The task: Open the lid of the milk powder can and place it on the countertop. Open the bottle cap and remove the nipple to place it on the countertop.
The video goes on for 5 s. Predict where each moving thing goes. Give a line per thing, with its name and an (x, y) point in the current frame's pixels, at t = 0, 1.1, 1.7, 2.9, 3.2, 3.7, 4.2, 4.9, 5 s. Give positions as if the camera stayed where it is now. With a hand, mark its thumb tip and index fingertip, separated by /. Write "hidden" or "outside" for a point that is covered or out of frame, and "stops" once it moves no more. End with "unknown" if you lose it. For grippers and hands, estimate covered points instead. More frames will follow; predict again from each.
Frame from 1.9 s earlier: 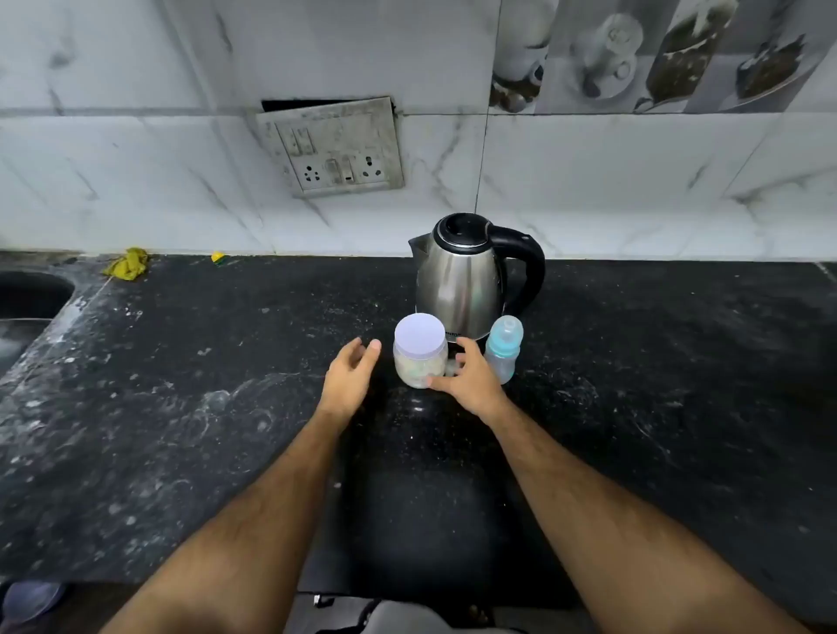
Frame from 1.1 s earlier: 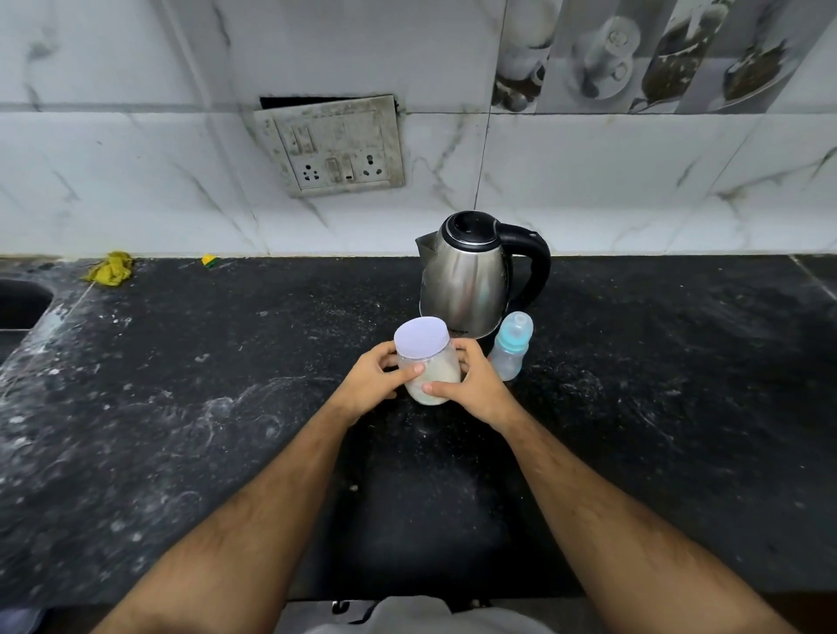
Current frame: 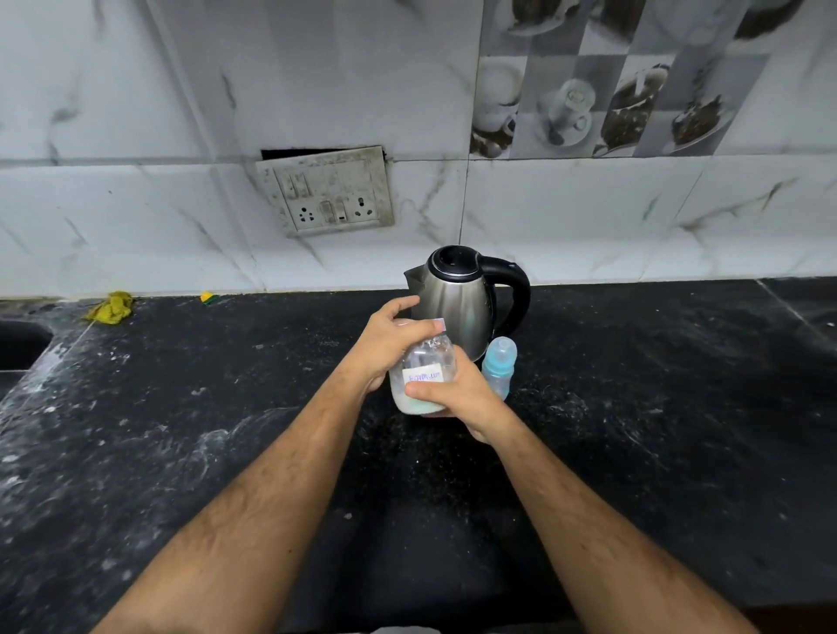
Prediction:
clear milk powder jar: (422, 376) (422, 380) (422, 385) (420, 390) (420, 387) (412, 390) (408, 394) (373, 397) (373, 397)
lavender jar lid: (421, 327) (419, 336) (417, 339) (376, 344) (331, 375) (328, 408) stops
small mint green scoop: hidden (421, 374) (421, 377) (424, 384) (425, 373) (418, 373) (413, 377) (374, 383) (375, 383)
left hand: (443, 328)/(424, 301) (404, 342)/(400, 317) (396, 354)/(384, 316) (371, 321)/(382, 347) (333, 373)/(331, 378) (330, 413)/(312, 415) (322, 401)/(318, 396) (347, 405)/(349, 386) (348, 404)/(349, 385)
right hand: (402, 391)/(413, 355) (410, 396)/(427, 359) (406, 400)/(430, 360) (404, 419)/(431, 370) (407, 419)/(418, 367) (394, 418)/(422, 372) (395, 425)/(417, 378) (371, 432)/(381, 381) (371, 432)/(381, 381)

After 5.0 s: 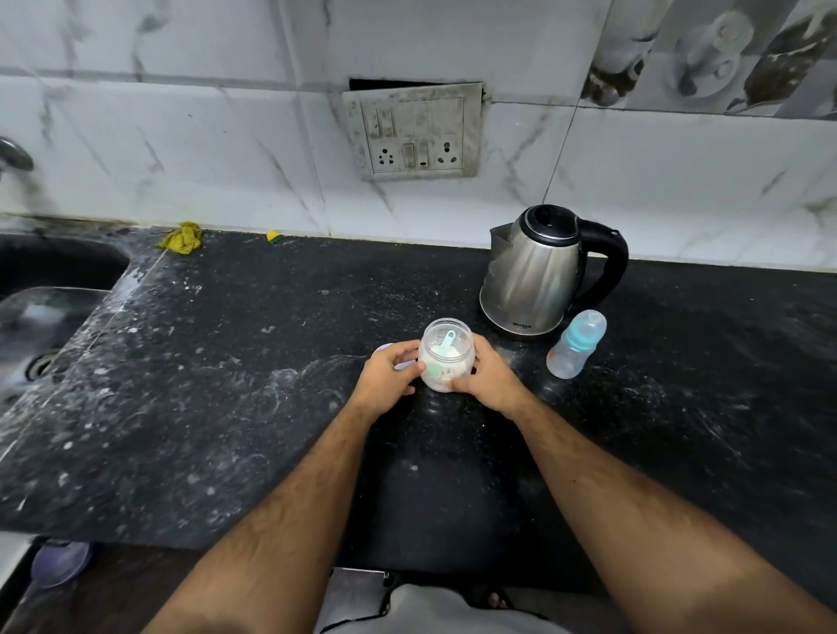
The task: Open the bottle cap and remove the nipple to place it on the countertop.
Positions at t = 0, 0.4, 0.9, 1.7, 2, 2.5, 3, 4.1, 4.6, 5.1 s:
clear baby bottle: (568, 359) (568, 359) (568, 359) (566, 371) (577, 398) (578, 412) (598, 418) (638, 390) (594, 372) (565, 369)
clear bottle cap: (588, 325) (588, 325) (588, 325) (586, 332) (589, 343) (596, 355) (608, 329) (587, 367) hidden hidden
bottle nipple with blue ring: (581, 339) (581, 339) (581, 339) (581, 350) (588, 364) (594, 377) (616, 380) (658, 354) (607, 327) (579, 320)
left hand: (422, 361)/(424, 342) (408, 372)/(414, 367) (527, 383)/(529, 371) (576, 356)/(574, 335) (592, 367)/(592, 341) (601, 373)/(592, 352) (615, 344)/(598, 322) (588, 378)/(560, 331) (607, 332)/(612, 322) (578, 322)/(589, 320)
right hand: (444, 391)/(453, 341) (464, 385)/(487, 340) (576, 387)/(576, 384) (571, 373)/(581, 357) (577, 396)/(582, 379) (576, 407)/(581, 382) (596, 413)/(613, 392) (638, 384)/(657, 361) (594, 374)/(588, 356) (567, 365)/(559, 357)

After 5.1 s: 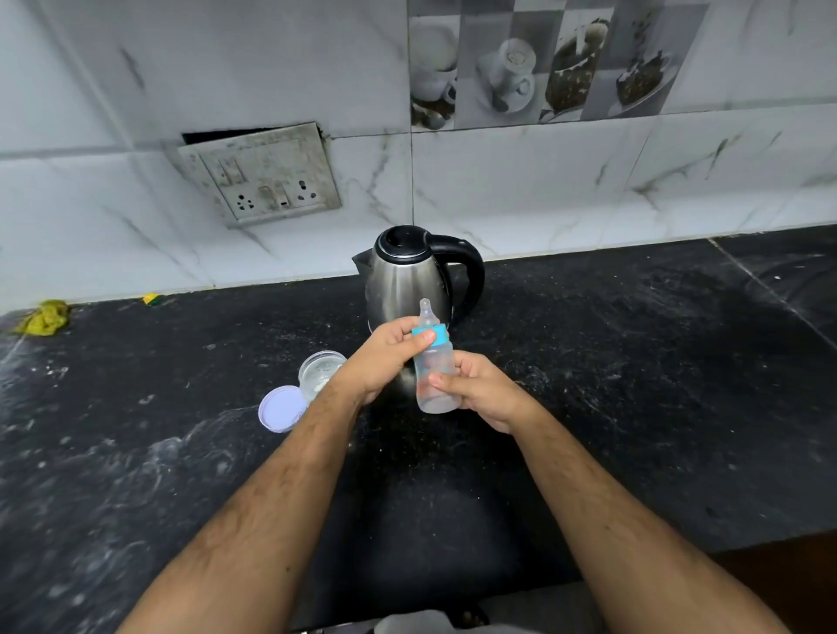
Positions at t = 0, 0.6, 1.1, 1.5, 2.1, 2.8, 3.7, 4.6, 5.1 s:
clear baby bottle: (435, 379) (445, 367) (453, 357) (441, 375) (439, 385) (454, 393) (472, 391) (502, 377) (463, 391)
bottle nipple with blue ring: (430, 332) (442, 321) (445, 326) (438, 327) (432, 342) (448, 347) (437, 337) (441, 387) (439, 388)
left hand: (431, 334)/(443, 330) (442, 322)/(452, 317) (445, 330)/(448, 327) (436, 331)/(449, 329) (437, 334)/(449, 334) (440, 357)/(455, 343) (448, 346)/(442, 334) (451, 404)/(440, 379) (418, 409)/(420, 394)
right hand: (427, 377)/(421, 370) (430, 361)/(441, 350) (438, 368)/(456, 354) (429, 374)/(429, 370) (422, 385)/(431, 375) (438, 394)/(446, 386) (454, 404)/(471, 385) (488, 392)/(503, 365) (451, 408)/(463, 376)

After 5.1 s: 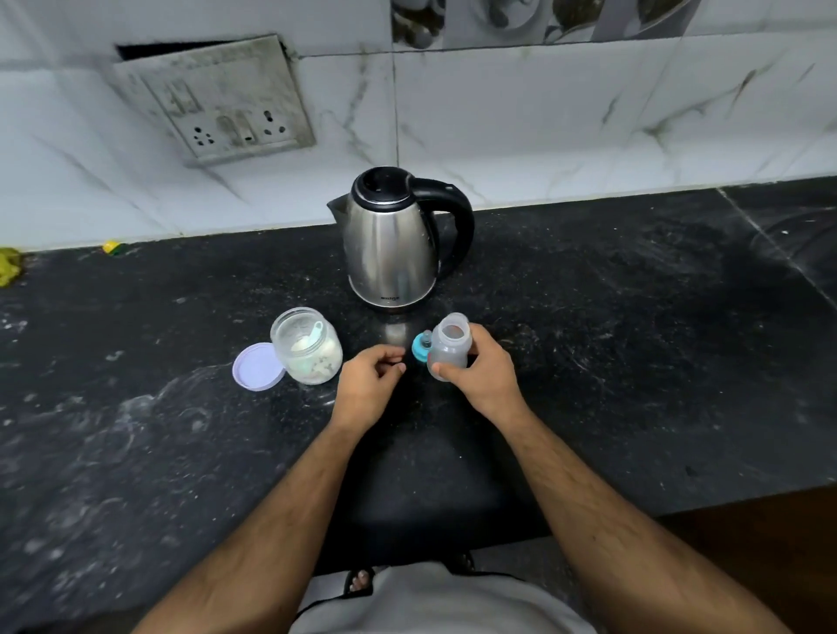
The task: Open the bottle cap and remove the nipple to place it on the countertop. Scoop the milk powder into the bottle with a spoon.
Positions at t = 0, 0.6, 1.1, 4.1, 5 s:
clear baby bottle: (449, 350) (376, 382) (373, 385) stops
left hand: (401, 368)/(404, 353) (352, 399)/(360, 377) (340, 401)/(344, 383) (340, 370)/(292, 322) (333, 367)/(289, 325)
right hand: (435, 369)/(449, 335) (366, 406)/(374, 368) (370, 404)/(381, 365) (320, 335)/(309, 338) (353, 331)/(343, 334)

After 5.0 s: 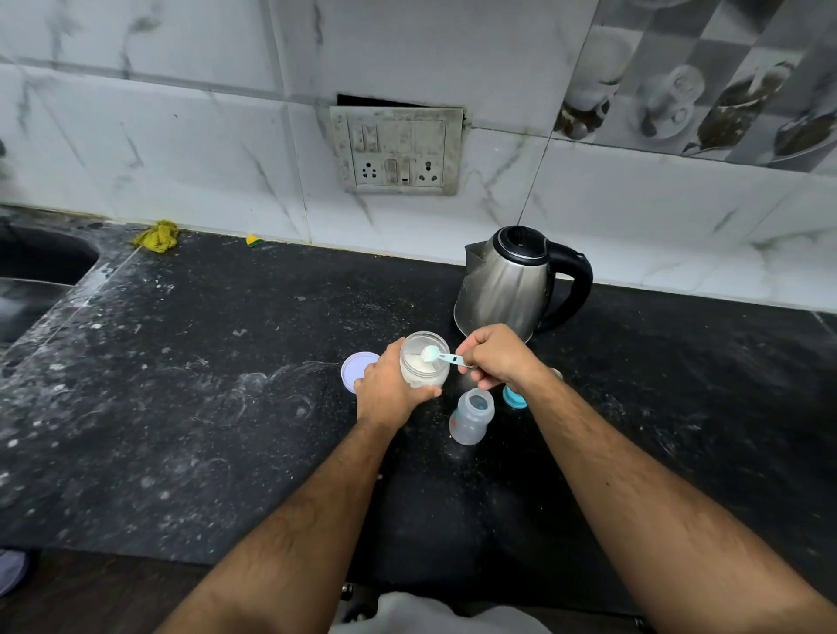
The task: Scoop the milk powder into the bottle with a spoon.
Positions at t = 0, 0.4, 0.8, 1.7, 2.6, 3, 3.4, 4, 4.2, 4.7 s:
small mint green scoop: (443, 357) (443, 348) (466, 353) (497, 402) (498, 400) (496, 407) (496, 408) (498, 380) (480, 362) (419, 356)
left hand: (439, 390)/(407, 342) (439, 386)/(412, 342) (433, 396)/(386, 342) (484, 432)/(476, 391) (484, 433)/(478, 393) (483, 433)/(477, 394) (482, 434)/(477, 394) (477, 436)/(453, 386) (436, 409)/(413, 383) (428, 382)/(392, 333)
right hand: (469, 361)/(459, 362) (471, 355)/(458, 353) (493, 364)/(483, 360) (530, 415)/(516, 404) (522, 419)/(521, 420) (520, 428)/(519, 429) (520, 427)/(519, 428) (518, 391)/(518, 388) (501, 364)/(502, 359) (442, 334)/(431, 340)

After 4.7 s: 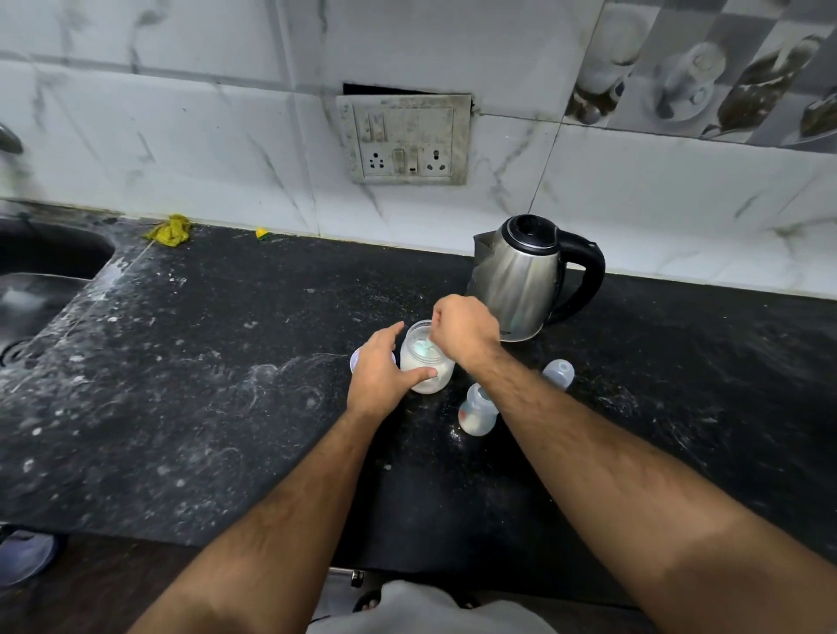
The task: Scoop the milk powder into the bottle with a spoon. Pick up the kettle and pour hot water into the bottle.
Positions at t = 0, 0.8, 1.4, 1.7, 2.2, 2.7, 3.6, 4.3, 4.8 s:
steel electric kettle with black handle: (517, 278) (517, 278) (517, 278) (517, 278) (517, 278) (520, 278) (526, 280) (586, 271) (623, 354)
left hand: (435, 373)/(399, 324) (438, 376)/(418, 335) (419, 371)/(400, 334) (420, 382)/(409, 372) (506, 434)/(463, 378) (502, 421)/(485, 388) (496, 417)/(485, 386) (492, 417)/(484, 383) (484, 427)/(473, 391)
right hand: (450, 324)/(438, 330) (437, 335)/(432, 334) (463, 337)/(452, 345) (503, 318)/(490, 310) (577, 300)/(602, 281) (568, 284)/(581, 264) (570, 282)/(572, 275) (644, 261)/(657, 259) (699, 353)/(712, 350)

